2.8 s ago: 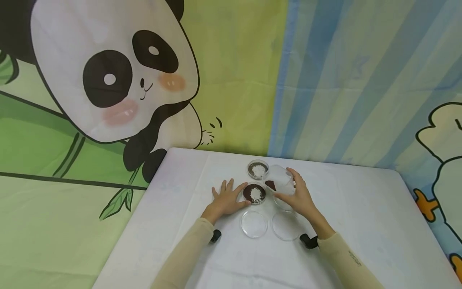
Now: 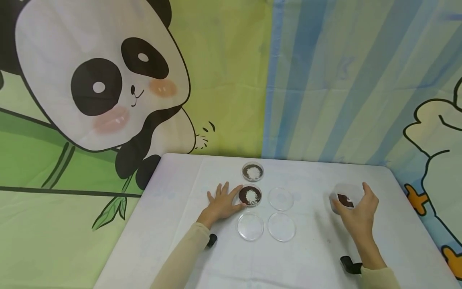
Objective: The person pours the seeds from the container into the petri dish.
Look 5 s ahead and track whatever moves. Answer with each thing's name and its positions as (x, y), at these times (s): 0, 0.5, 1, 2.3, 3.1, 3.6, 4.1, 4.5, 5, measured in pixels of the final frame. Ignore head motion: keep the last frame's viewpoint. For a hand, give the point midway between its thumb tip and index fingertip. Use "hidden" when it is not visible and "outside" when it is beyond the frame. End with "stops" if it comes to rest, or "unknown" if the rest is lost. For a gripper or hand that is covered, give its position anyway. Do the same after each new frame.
clear petri dish lid: (281, 198) (281, 198) (281, 198) (280, 198) (276, 197) (273, 196) (269, 193) (263, 189) (257, 190)
right hand: (350, 192) (316, 190) (293, 200) (283, 200) (278, 197) (274, 194) (269, 191) (263, 189) (254, 189)

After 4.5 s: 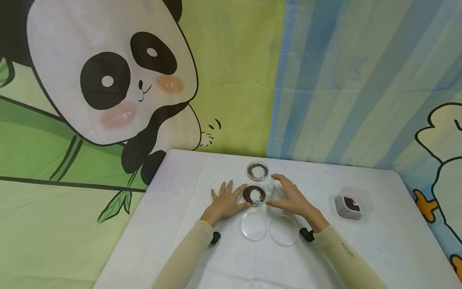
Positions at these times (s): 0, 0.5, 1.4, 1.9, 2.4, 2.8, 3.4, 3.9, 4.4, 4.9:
clear petri dish lid: (268, 189) (262, 190) (255, 191) stops
right hand: (268, 189) (259, 188) (250, 189) (248, 191) (247, 192) (246, 193) (251, 192) (278, 195) (316, 203) (352, 200)

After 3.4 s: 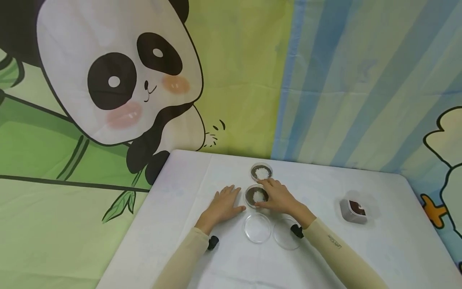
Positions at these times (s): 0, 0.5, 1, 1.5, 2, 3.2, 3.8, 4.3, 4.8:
clear plastic seed container: (358, 208) (358, 208) (358, 208) (358, 208) (359, 207) (352, 208) (336, 201) (319, 201) (305, 206)
left hand: (241, 199) (243, 208) (245, 222) (246, 225) (249, 226) unknown
right hand: (255, 193) (282, 198) (321, 206) (358, 203) (368, 208) (356, 206) (338, 201) (321, 203) (307, 208)

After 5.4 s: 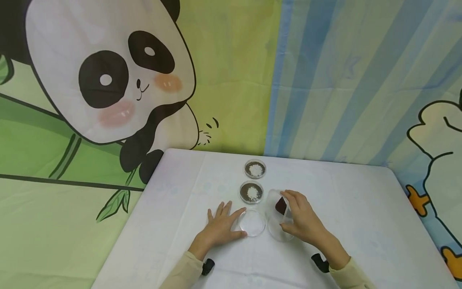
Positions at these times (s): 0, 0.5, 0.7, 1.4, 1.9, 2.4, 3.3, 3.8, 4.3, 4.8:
clear plastic seed container: (280, 207) (273, 210) (272, 211) (271, 210) (270, 209) stops
right hand: (281, 209) (272, 213) (270, 213) (267, 214) stops

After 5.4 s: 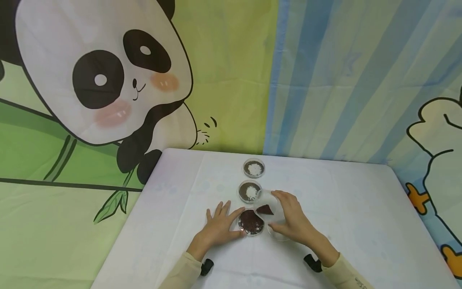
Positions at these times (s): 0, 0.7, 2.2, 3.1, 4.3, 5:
clear plastic seed container: (271, 208) (283, 199) (341, 190) (343, 194) stops
right hand: (270, 209) (285, 202) (344, 192) (350, 193) (289, 218) (283, 228)

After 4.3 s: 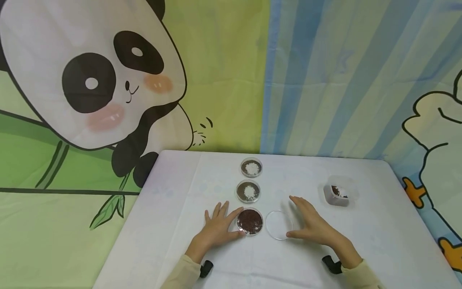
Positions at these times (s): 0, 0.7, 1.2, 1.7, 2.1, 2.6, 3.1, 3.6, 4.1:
clear petri dish lid: (279, 225) (279, 225) (277, 224) (275, 222) (267, 219) (259, 219) (252, 220) (248, 220) (248, 221)
right hand: (287, 217) (282, 227) (280, 225) (274, 221) (263, 217) (252, 217) (247, 218) (243, 218) (241, 220)

